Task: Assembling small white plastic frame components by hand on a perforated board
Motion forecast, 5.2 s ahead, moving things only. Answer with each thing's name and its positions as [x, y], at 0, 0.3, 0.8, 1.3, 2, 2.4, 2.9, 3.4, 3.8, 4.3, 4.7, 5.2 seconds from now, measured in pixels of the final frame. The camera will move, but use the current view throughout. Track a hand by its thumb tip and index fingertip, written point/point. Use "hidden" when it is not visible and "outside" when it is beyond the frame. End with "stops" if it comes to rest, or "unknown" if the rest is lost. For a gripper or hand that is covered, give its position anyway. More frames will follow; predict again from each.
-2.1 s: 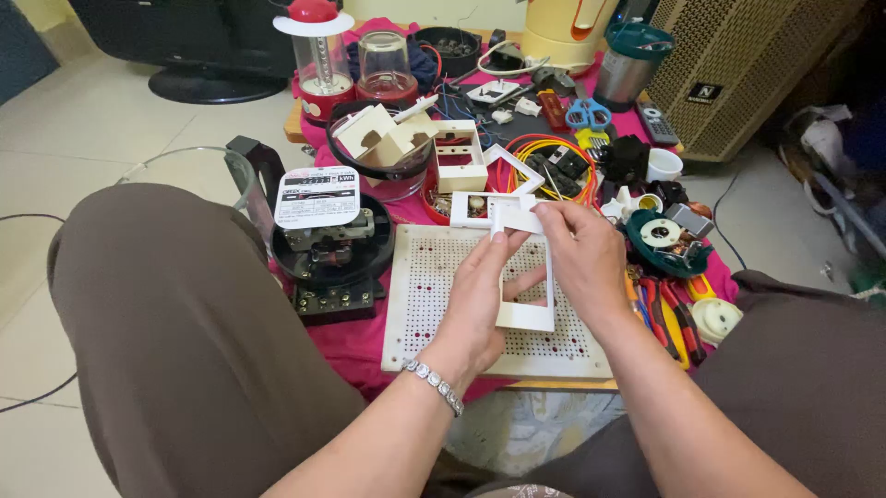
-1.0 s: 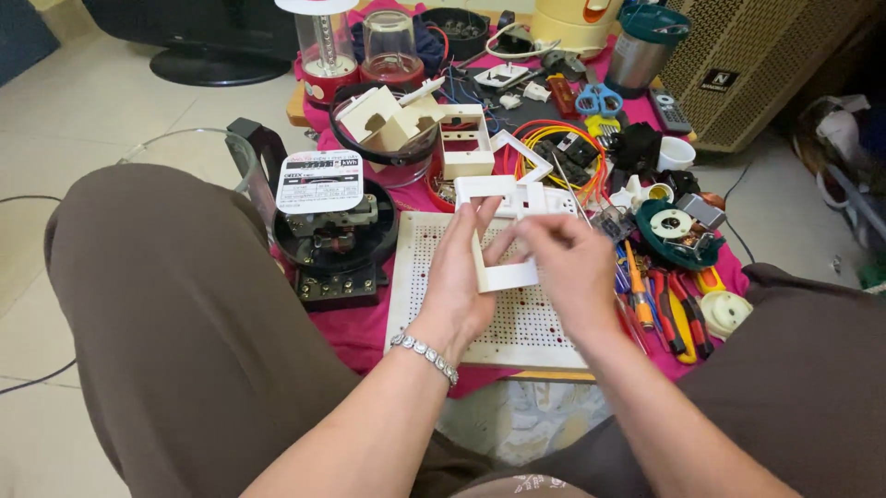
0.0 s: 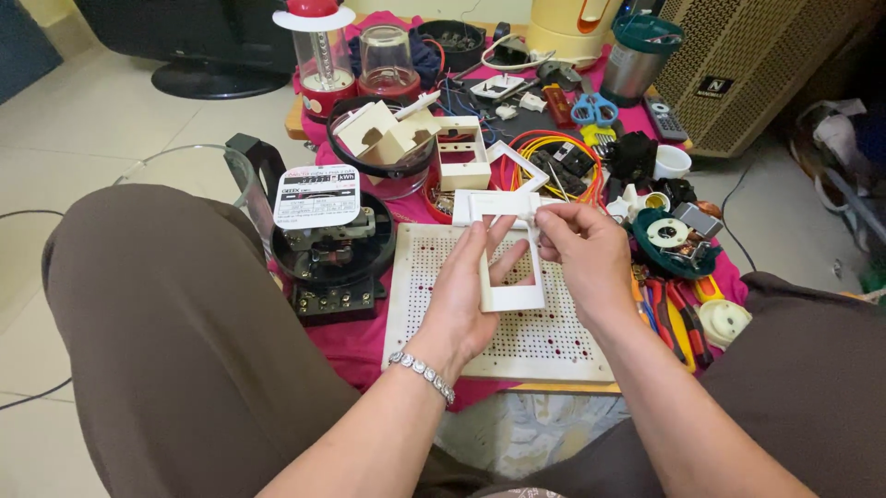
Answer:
white rectangular plastic faceplate frame: [507, 250] [503, 251] [505, 252] [493, 245] [471, 234] [479, 236] [478, 237] [505, 250] [500, 249] [489, 245] [496, 249] [456, 237]
left hand: [475, 222]/[491, 210] [473, 220]/[487, 209] [471, 223]/[489, 211] [461, 217]/[480, 205] [432, 214]/[442, 201] [423, 216]/[455, 200] [397, 218]/[460, 203] [473, 215]/[484, 206] [469, 219]/[482, 209] [455, 215]/[476, 204] [462, 222]/[482, 208] [418, 218]/[433, 202]
right hand: [540, 218]/[541, 209] [525, 224]/[535, 211] [530, 212]/[539, 212] [520, 224]/[528, 221] [465, 280]/[460, 276] [466, 279]/[464, 272] [457, 267]/[462, 259] [504, 190]/[508, 186] [507, 194]/[509, 190] [506, 203]/[513, 200] [522, 208]/[526, 209] [507, 275]/[513, 269]

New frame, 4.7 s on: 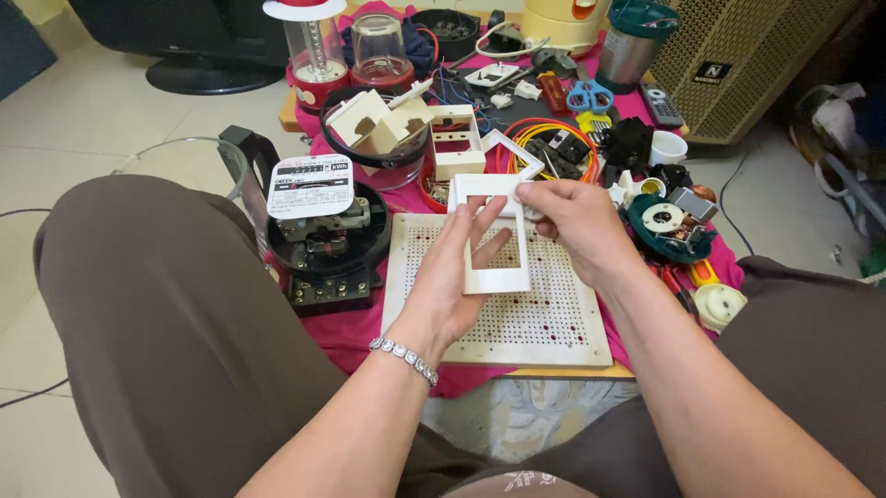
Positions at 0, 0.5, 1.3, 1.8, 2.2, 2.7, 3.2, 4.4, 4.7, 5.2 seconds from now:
white rectangular plastic faceplate frame: [491, 234] [451, 222] [481, 221] [484, 224] [470, 239] [496, 245] [475, 241] [493, 248] [496, 252] [476, 254]
small crumpled white wipe: hidden hidden [548, 240] [507, 253] [480, 248] [484, 216] [454, 245] [465, 217] [468, 218] [467, 253]
left hand: [457, 206]/[478, 192] [413, 203]/[428, 187] [442, 200]/[461, 188] [469, 206]/[433, 208] [420, 214]/[461, 218] [438, 199]/[483, 198] [420, 183]/[483, 181] [439, 189]/[497, 203] [443, 199]/[492, 207] [427, 185]/[484, 190]
right hand: [518, 192]/[523, 193] [503, 260]/[510, 254] [547, 223]/[544, 216] [503, 225]/[497, 218] [486, 242]/[484, 230] [492, 215]/[496, 193] [456, 243]/[451, 240] [470, 237]/[456, 207] [470, 226]/[462, 217] [466, 251]/[456, 243]

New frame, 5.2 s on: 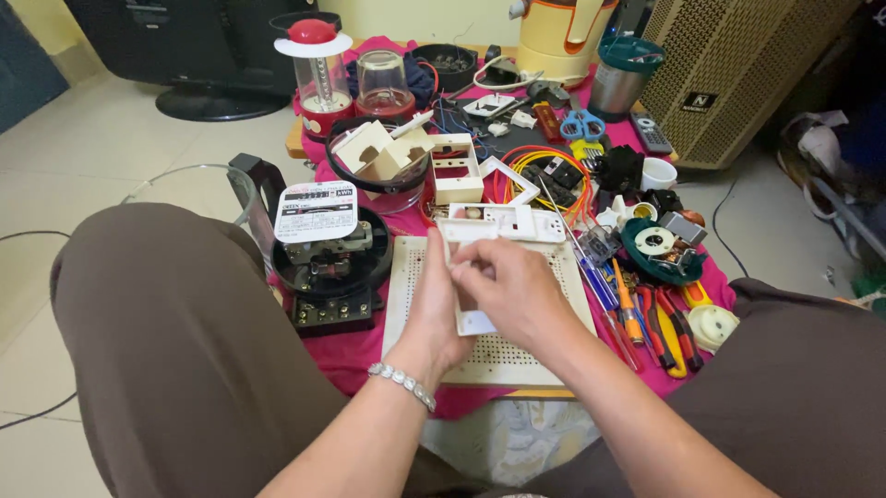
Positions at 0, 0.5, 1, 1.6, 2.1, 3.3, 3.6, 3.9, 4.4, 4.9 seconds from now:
small crumpled white wipe: [463, 277] [462, 312] [465, 315] [469, 319] [481, 304] [506, 306] [493, 310] [483, 316] [484, 316] [509, 310]
left hand: [425, 212]/[480, 216] [422, 219]/[447, 229] [422, 226]/[442, 238] [421, 208]/[441, 222] [441, 217]/[458, 229] [418, 212]/[443, 212] [419, 211]/[441, 221] [427, 207]/[448, 217] [428, 213]/[449, 224] [435, 208]/[457, 204]
right hand: [462, 275]/[453, 267] [468, 323]/[460, 315] [471, 328]/[463, 322] [475, 328]/[467, 319] [479, 318]/[473, 295] [495, 318]/[498, 308] [482, 318]/[483, 307] [470, 324]/[472, 313] [476, 329]/[474, 314] [492, 315]/[496, 312]

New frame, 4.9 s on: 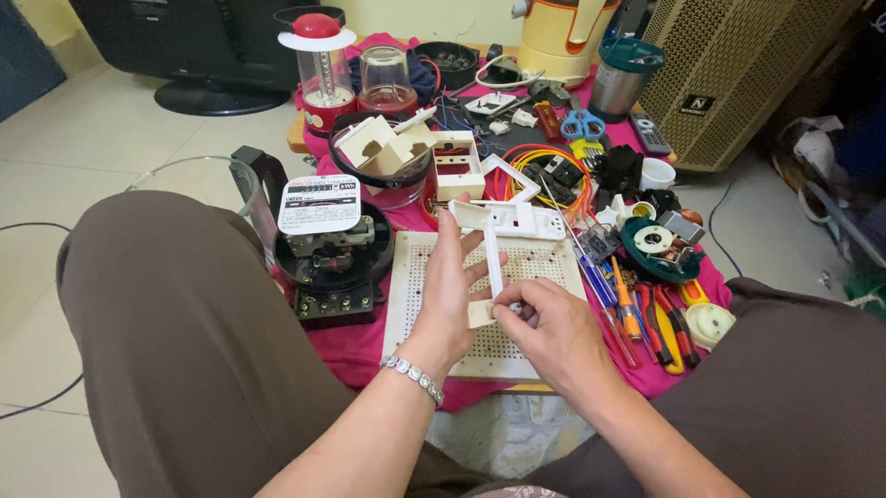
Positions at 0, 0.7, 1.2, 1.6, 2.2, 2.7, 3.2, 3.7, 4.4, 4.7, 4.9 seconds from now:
white rectangular plastic faceplate frame: [478, 264] [508, 292] [508, 294] [517, 297] [508, 296] [520, 306] [519, 311] [518, 314] [519, 331] [512, 312] [525, 331]
small crumpled white wipe: [509, 308] hidden hidden [543, 295] [531, 303] [548, 291] [539, 277] [550, 283] stops
left hand: [439, 206]/[460, 203] [481, 232]/[496, 249] [484, 241]/[498, 242] [513, 242]/[523, 233] [513, 236]/[519, 225] [527, 251]/[529, 249] [506, 243]/[518, 261] [489, 247]/[524, 264] [507, 257]/[535, 283] [490, 245]/[517, 270] [511, 262]/[543, 293]
right hand: [493, 313]/[497, 310] [524, 290]/[525, 281] [524, 297]/[530, 296] [528, 295]/[535, 285] [513, 307]/[516, 299] [532, 294]/[536, 285] [540, 287]/[541, 273] [542, 286]/[542, 280] [538, 283]/[533, 276] [548, 287]/[542, 279] [540, 280]/[534, 272]

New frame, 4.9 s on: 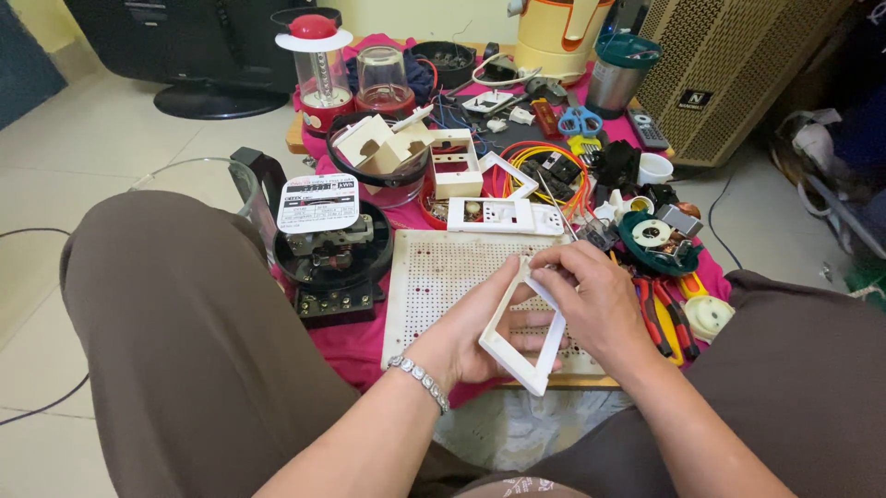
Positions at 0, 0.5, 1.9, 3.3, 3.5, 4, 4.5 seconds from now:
white rectangular plastic faceplate frame: [523, 325] [517, 316] [514, 318] [518, 303] [521, 304] [510, 295] [503, 295]
left hand: [508, 256]/[541, 287] [496, 247]/[534, 278] [494, 249]/[536, 276] [524, 239]/[528, 256] [515, 244]/[527, 261] [498, 235]/[503, 248] [494, 227]/[499, 246]
right hand: [537, 273]/[531, 266] [545, 275]/[538, 270] [544, 277]/[539, 272] [534, 293]/[538, 284] [542, 283]/[542, 275] [524, 291]/[525, 285] [519, 294]/[517, 285]

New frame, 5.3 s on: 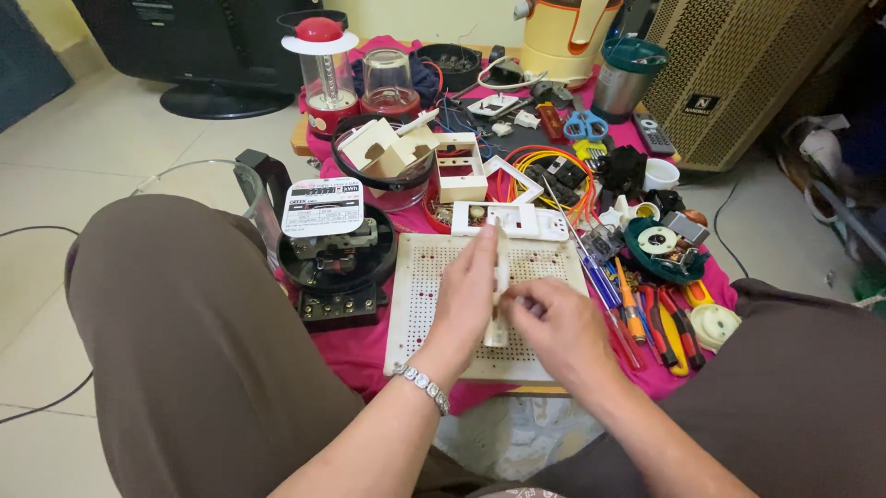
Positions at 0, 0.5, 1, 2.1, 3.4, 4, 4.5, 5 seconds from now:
white rectangular plastic faceplate frame: [498, 282] [497, 279] [507, 272] [492, 263] [493, 268] [504, 274] stops
left hand: [487, 224]/[487, 240] [503, 223]/[502, 212] [517, 241]/[522, 216] [489, 218]/[490, 194] [483, 225]/[492, 202] [532, 248]/[534, 198] [522, 241]/[523, 198] [534, 243]/[529, 195]
right hand: [513, 309]/[509, 298] [499, 322]/[498, 318] [501, 321]/[504, 326] [498, 329]/[493, 303] [501, 321]/[497, 310] [510, 310]/[497, 328] [500, 316]/[491, 313] [494, 308]/[496, 305]

